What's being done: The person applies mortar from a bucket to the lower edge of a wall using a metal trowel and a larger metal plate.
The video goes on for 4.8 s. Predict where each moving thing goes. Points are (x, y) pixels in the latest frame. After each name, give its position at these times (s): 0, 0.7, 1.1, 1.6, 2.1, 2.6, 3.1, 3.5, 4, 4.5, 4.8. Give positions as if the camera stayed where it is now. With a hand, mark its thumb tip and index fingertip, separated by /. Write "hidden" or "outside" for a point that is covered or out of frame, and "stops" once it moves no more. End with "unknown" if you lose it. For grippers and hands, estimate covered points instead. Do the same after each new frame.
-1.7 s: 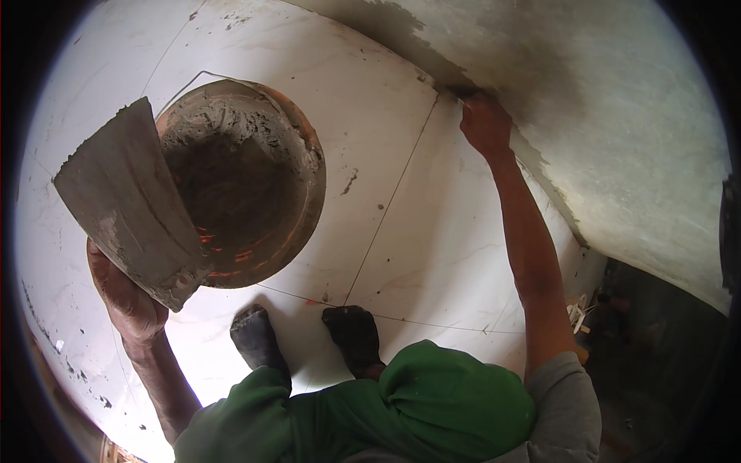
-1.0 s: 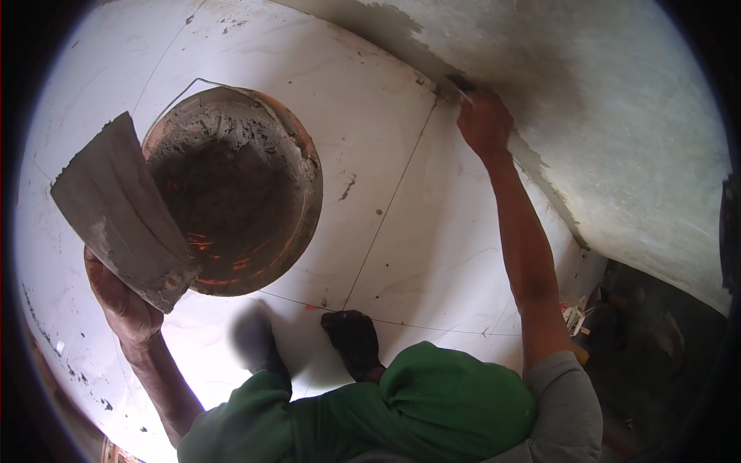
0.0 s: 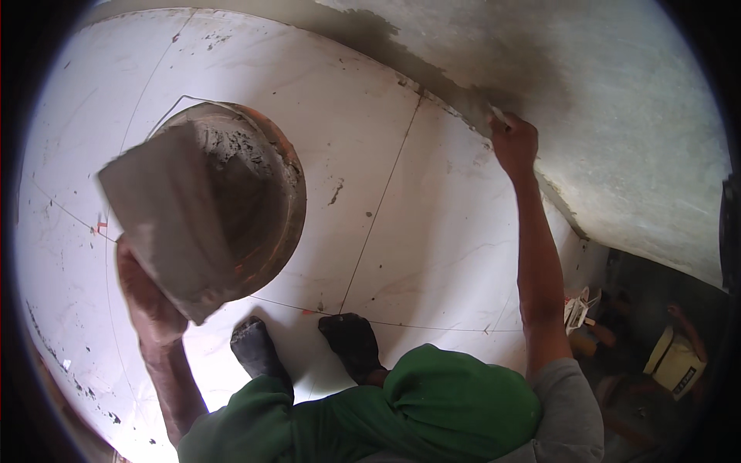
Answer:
large rectangular metal plate: (169, 220) (257, 212) (318, 230) (331, 262) (315, 249) (307, 252) (303, 258) (296, 259) (299, 258) (299, 261) (301, 266)
small metal trowel: (489, 109) (383, 217) (361, 217) (460, 131) (473, 136) (489, 123) (486, 123) (474, 108) (457, 93) (411, 85) (431, 62)
left hand: (137, 269)/(155, 217) (248, 232)/(267, 201) (298, 221)/(315, 201) (311, 254)/(329, 238) (299, 249)/(312, 217) (292, 259)/(306, 231) (293, 263)/(306, 238) (283, 266)/(298, 237) (282, 262)/(298, 231) (278, 264)/(294, 225) (281, 264)/(300, 234)
right hand: (491, 119)/(492, 121) (407, 221)/(397, 217) (389, 262)/(381, 236) (469, 148)/(467, 141) (486, 150)/(482, 143) (500, 139)/(500, 139) (497, 141)/(499, 139) (481, 124)/(482, 122) (466, 106)/(467, 108) (434, 93)/(436, 94) (442, 81)/(449, 86)

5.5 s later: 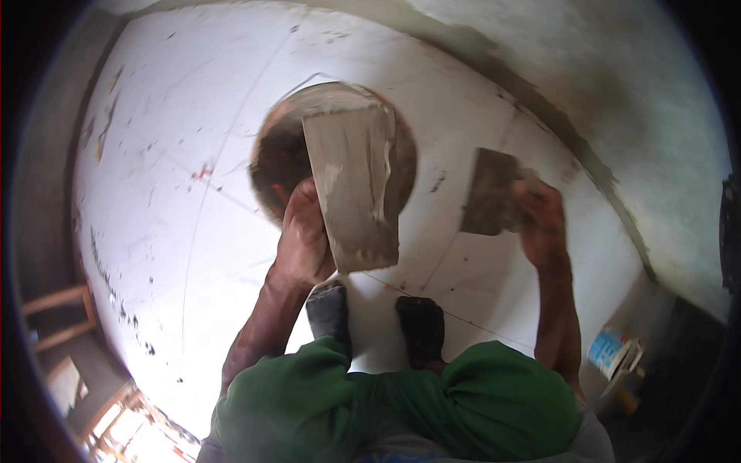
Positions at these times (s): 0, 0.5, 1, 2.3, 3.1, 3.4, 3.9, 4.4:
large rectangular metal plate: (353, 185) (200, 187) (227, 151) (219, 159) (400, 152) (401, 180) (445, 236) (428, 261)
small metal trowel: (492, 192) (370, 157) (325, 166) (341, 200) (498, 220) (492, 210) (581, 157) (511, 98)
left hand: (343, 200)/(362, 185) (193, 201)/(208, 175) (229, 161)/(238, 149) (209, 164)/(225, 157) (390, 158)/(420, 151) (385, 172)/(412, 168) (431, 226)/(455, 220) (422, 251)/(440, 246)
right hand: (519, 186)/(508, 185) (394, 145)/(402, 143) (335, 168)/(334, 161) (325, 168)/(334, 158) (522, 260)/(511, 233) (548, 208)/(543, 199) (592, 180)/(591, 174) (521, 110)/(519, 111)

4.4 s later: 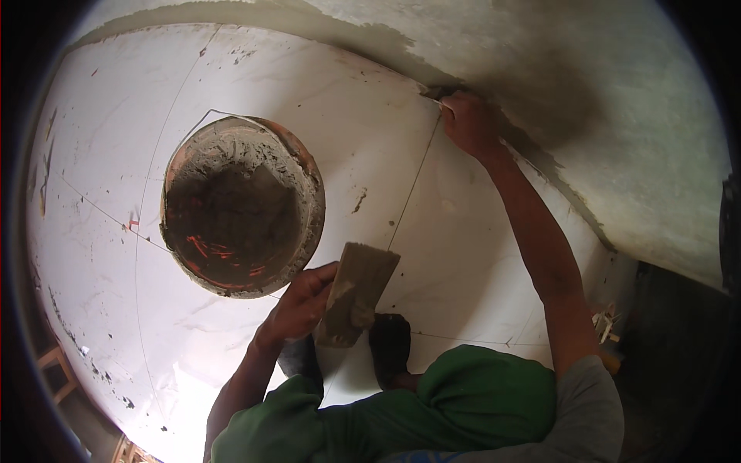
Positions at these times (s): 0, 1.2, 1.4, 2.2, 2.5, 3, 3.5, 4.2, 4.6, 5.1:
large rectangular metal plate: (355, 294) (358, 309) (365, 307) (316, 317) (318, 317) (324, 310) (321, 311) (381, 259) (374, 254) (396, 206)
small metal trowel: (437, 95) (482, 126) (493, 115) (540, 171) (544, 169) (543, 169) (555, 180) (466, 221) (418, 256) (422, 254)
left hand: (347, 286)/(367, 276) (347, 301)/(365, 285) (355, 299)/(370, 286) (305, 313)/(319, 308) (304, 314)/(318, 306) (312, 307)/(326, 301) (305, 313)/(321, 304) (366, 255)/(386, 257) (364, 252)/(386, 249) (376, 219)/(390, 198)
right hand: (448, 107)/(447, 107) (491, 139)/(492, 140) (498, 135)/(498, 134) (548, 181)/(548, 179) (558, 178)/(557, 176) (545, 185)/(546, 183) (560, 189)/(562, 188) (479, 256)/(487, 239) (441, 293)/(433, 274) (444, 303)/(443, 280)

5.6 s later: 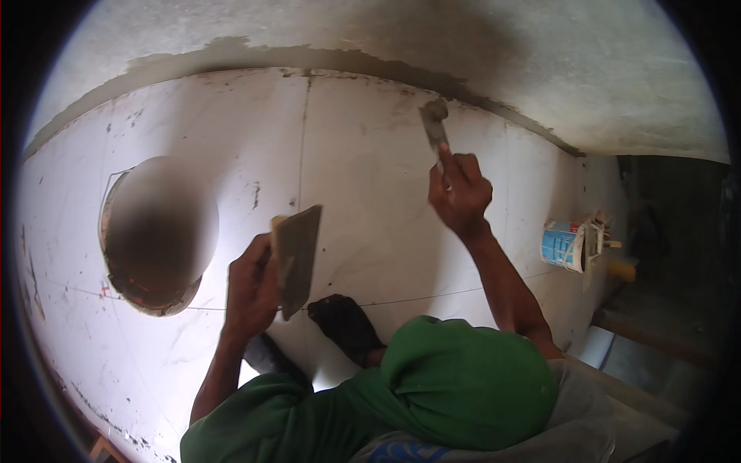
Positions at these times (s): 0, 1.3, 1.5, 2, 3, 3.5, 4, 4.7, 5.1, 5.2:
large rectangular metal plate: (298, 259) (263, 283) (260, 284) (257, 286) (279, 255) (274, 262) (232, 246) (308, 231) (227, 235) (197, 250)
small metal trowel: (433, 120) (451, 100) (476, 94) (476, 102) (286, 257) (322, 234) (344, 237) (368, 202) (482, 137) (483, 129)
left hand: (278, 254)/(286, 240) (254, 275)/(265, 267) (251, 277)/(262, 271) (248, 281)/(260, 269) (271, 260)/(289, 254) (260, 262)/(284, 253) (229, 254)/(242, 235) (278, 237)/(282, 218) (202, 248)/(206, 228) (180, 249)/(184, 229)
right hand: (436, 168)/(441, 144) (461, 114)/(457, 109) (483, 110)/(482, 108) (483, 107)/(490, 109) (331, 277)/(309, 258) (352, 234)/(343, 233) (371, 238)/(362, 242) (410, 211)/(393, 208) (490, 150)/(487, 148) (494, 137)/(491, 136)

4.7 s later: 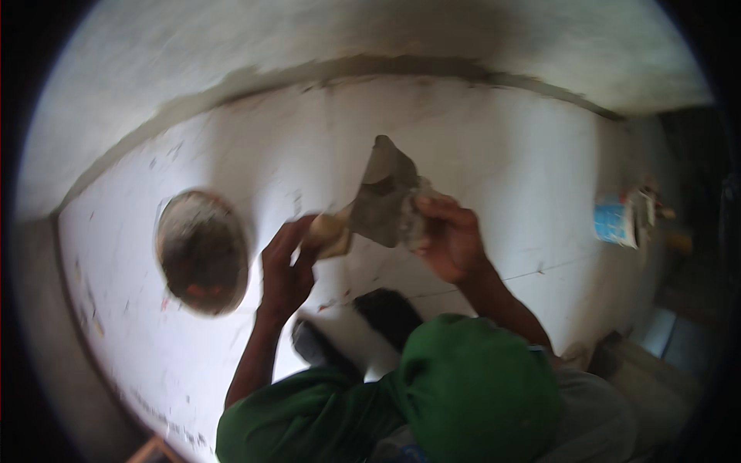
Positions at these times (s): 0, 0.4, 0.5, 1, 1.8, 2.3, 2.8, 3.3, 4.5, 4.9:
large rectangular metal plate: (339, 229) (265, 240) (240, 255) (229, 264) (226, 275) (229, 280) (227, 283) (230, 292) (230, 278) (215, 293)
small metal trowel: (386, 194) (511, 114) (512, 105) (524, 76) (497, 95) (513, 76) (518, 71) (466, 72) (479, 72) (541, 88)
left hand: (313, 237)/(314, 219) (243, 253)/(246, 236) (224, 256)/(227, 239) (217, 257)/(223, 250) (211, 267)/(220, 259) (209, 276)/(217, 267) (210, 276)/(216, 270) (213, 280)/(220, 271) (213, 271)/(220, 271) (203, 283)/(210, 278)
right hand: (428, 198)/(411, 197) (522, 125)/(518, 124) (524, 111)/(521, 112) (543, 73)/(542, 74) (519, 94)/(518, 93) (533, 78)/(531, 73) (536, 73)/(534, 72) (485, 66)/(485, 65) (474, 85)/(474, 83) (538, 94)/(533, 97)

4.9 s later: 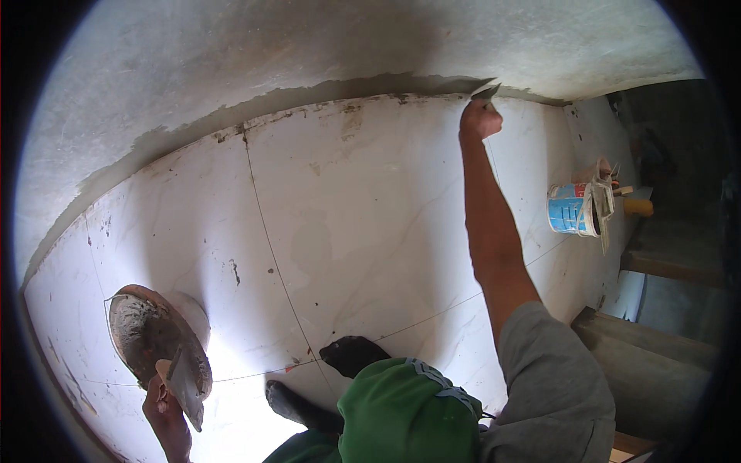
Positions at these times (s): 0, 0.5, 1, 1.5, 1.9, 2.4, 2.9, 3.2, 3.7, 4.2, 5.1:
large rectangular metal plate: (185, 388) (179, 379) (179, 379) (183, 388) (176, 372) (169, 355) (137, 362) (139, 373) (143, 369) (147, 366) (153, 366)
small metal trowel: (486, 91) (479, 98) (437, 82) (362, 84) (231, 186) (196, 360) (253, 134) (177, 145) (212, 119) (262, 103) (208, 132)
left hand: (171, 383)/(175, 373) (166, 378)/(168, 366) (166, 377)/(169, 365) (166, 388)/(168, 373) (165, 372)/(173, 356) (154, 362)/(166, 346) (126, 375)/(135, 352) (133, 379)/(138, 362) (138, 377)/(144, 360) (142, 373)/(148, 353) (151, 372)/(154, 352)
right hand: (483, 99)/(477, 103) (473, 104)/(468, 110) (432, 93)/(433, 93) (347, 98)/(353, 94) (250, 220)/(243, 203) (242, 361)/(213, 365) (269, 151)/(270, 148) (194, 155)/(196, 155) (227, 133)/(233, 132) (276, 118)/(281, 117) (230, 133)/(236, 133)

